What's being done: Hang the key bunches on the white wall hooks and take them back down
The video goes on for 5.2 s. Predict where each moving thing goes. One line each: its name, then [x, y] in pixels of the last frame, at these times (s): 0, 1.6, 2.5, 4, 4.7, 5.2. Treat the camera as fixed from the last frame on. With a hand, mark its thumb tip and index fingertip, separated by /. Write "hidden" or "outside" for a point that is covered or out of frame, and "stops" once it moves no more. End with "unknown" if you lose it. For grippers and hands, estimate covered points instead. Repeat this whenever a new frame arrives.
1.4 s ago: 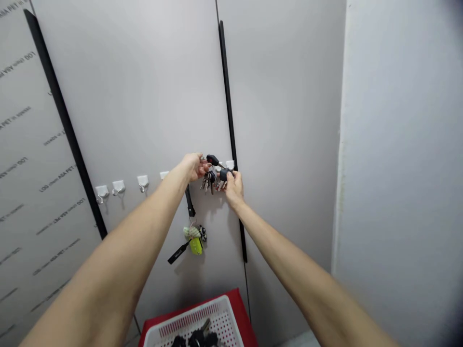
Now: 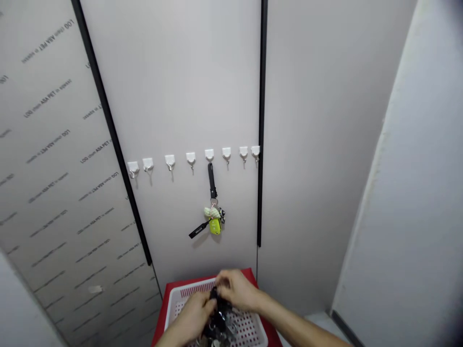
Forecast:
right hand: [221, 278]/[216, 276] outside [248, 230]/[252, 260] [233, 298]/[230, 299] [213, 274]/[215, 285] [210, 276]/[214, 285]

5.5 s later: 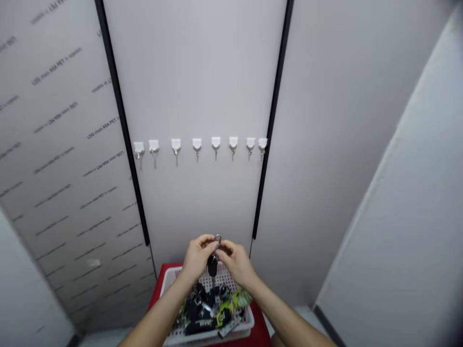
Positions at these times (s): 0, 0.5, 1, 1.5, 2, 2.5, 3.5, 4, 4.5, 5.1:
black keys on a silver clip chain: [213, 259] [266, 176] [260, 172] [260, 177] stops
keys with a black oval fob: hidden hidden hidden hidden [202, 271] [204, 267] [211, 255] [229, 211] [249, 164] [250, 165]
left hand: [219, 242]/[218, 240] [249, 210]/[249, 202] [211, 249]/[213, 242] [190, 293]/[198, 289] [199, 287]/[201, 272] [193, 265]/[196, 266] [201, 253]/[203, 253] [216, 221]/[218, 220] [232, 191]/[233, 183] [194, 292]/[201, 288]
right hand: [218, 249]/[214, 248] [269, 159]/[265, 164] [260, 182]/[257, 180] [204, 296]/[197, 291] [203, 258]/[206, 262] [208, 258]/[207, 263] [217, 249]/[218, 253] [235, 202]/[234, 202] [256, 153]/[253, 152] [209, 297]/[206, 296]

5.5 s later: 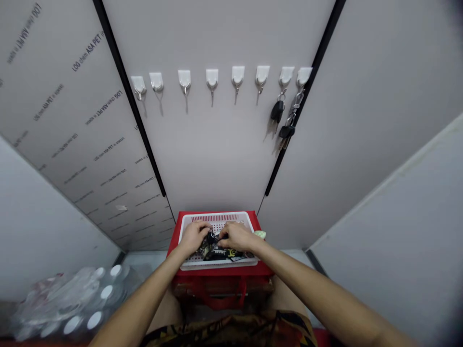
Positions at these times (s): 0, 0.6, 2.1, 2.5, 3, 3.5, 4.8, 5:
ring of keys with a silver clasp: hidden [223, 215] [253, 128] stops
small bunch of black-headed keys: hidden hidden hidden hidden hidden [216, 214] [219, 201] [225, 153]
left hand: [209, 230]/[214, 231] [225, 204]/[231, 204] [214, 238]/[218, 233] [212, 236]/[218, 236] [216, 236]/[220, 232] [215, 214]/[218, 216] [217, 199]/[218, 196] [222, 164]/[220, 149]
right hand: [220, 245]/[220, 241] [225, 197]/[225, 199] [231, 233]/[223, 232] [228, 238]/[223, 236] [229, 228]/[223, 228] [224, 211]/[223, 211] [225, 194]/[226, 199] [233, 142]/[232, 149]

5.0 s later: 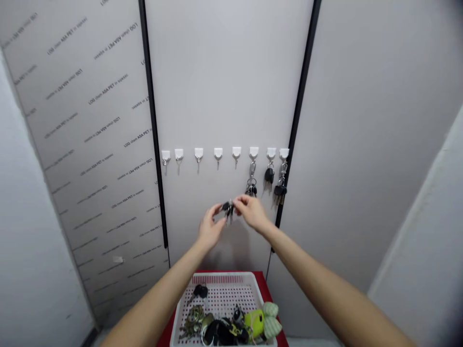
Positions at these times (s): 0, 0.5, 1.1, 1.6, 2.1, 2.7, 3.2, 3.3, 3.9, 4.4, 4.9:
small bunch of black-headed keys: [228, 209] [235, 173] stops
black lanyard keychain with neon yellow tag: [255, 322] [255, 322] [249, 324] [242, 305] [235, 283] [232, 295] [232, 264] [229, 260] [214, 258] [211, 215] [210, 215]
left hand: [225, 220]/[224, 206] [230, 187]/[233, 175] [238, 334]/[242, 312] [228, 304]/[230, 294] [221, 303]/[217, 281] [226, 273]/[236, 264] [226, 222]/[225, 220] [225, 219]/[224, 216] [216, 201]/[214, 195] [212, 163]/[213, 161] [213, 175]/[214, 174]
right hand: [234, 202]/[234, 207] [242, 166]/[238, 167] [256, 346]/[245, 319] [246, 293]/[247, 300] [244, 271]/[244, 278] [230, 279]/[226, 281] [225, 226]/[225, 233] [223, 225]/[225, 232] [214, 212]/[215, 211] [217, 170]/[217, 177] [216, 176]/[214, 183]

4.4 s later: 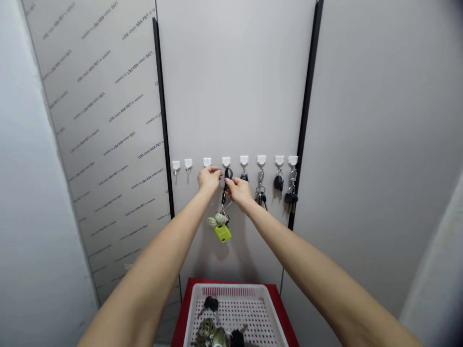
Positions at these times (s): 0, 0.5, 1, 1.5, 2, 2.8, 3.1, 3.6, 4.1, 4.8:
black keys on a small ring: [237, 338] [237, 338] [235, 337] [241, 319] [216, 268] [205, 186] stops
key bunch with brass ornament: [211, 334] [211, 334] [211, 334] [219, 337] [208, 339] [208, 339] [208, 339] [217, 329] [218, 326] [216, 312]
left hand: [221, 173]/[222, 171] [222, 184]/[223, 183] [216, 327]/[221, 317] [218, 326]/[222, 329] [220, 270]/[220, 264] [201, 197]/[199, 191] [204, 285]/[209, 277] [207, 322]/[216, 315] [210, 318]/[216, 307] [211, 307]/[215, 285]
right hand: [225, 179]/[226, 187] [224, 185]/[223, 192] [233, 344]/[226, 331] [238, 304]/[237, 312] [221, 260]/[220, 266] [212, 182]/[209, 177] [216, 292]/[211, 289] [220, 320]/[221, 323] [219, 314]/[221, 312] [218, 290]/[217, 290]

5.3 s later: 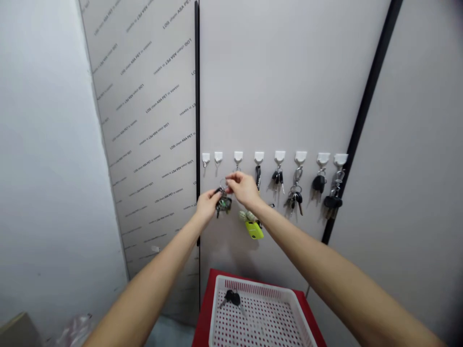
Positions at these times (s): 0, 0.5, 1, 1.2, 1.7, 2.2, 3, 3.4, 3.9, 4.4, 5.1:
key bunch with brass ornament: [224, 202] [217, 187] [215, 186] [215, 186] [215, 186] [215, 186] [215, 186] [215, 186] [215, 186] [211, 184] [215, 201]
pair of black-headed keys: [232, 297] [232, 297] [231, 296] [229, 296] [227, 312] [213, 210] [205, 175] [205, 175] [205, 175] [201, 175] [207, 195]
left hand: [222, 194]/[225, 193] [213, 182]/[213, 181] [223, 286]/[229, 282] [224, 291]/[230, 289] [223, 302]/[232, 291] [213, 215]/[217, 215] [208, 213]/[209, 209] [266, 213]/[243, 180] [257, 211]/[241, 185] [204, 174]/[200, 173] [212, 200]/[216, 200]
right hand: [228, 182]/[225, 180] [223, 173]/[219, 167] [240, 292]/[235, 295] [237, 295]/[235, 298] [238, 303]/[229, 300] [216, 204]/[212, 204] [219, 209]/[214, 202] [281, 214]/[291, 180] [265, 212]/[263, 191] [216, 177]/[216, 179] [218, 184]/[217, 191]

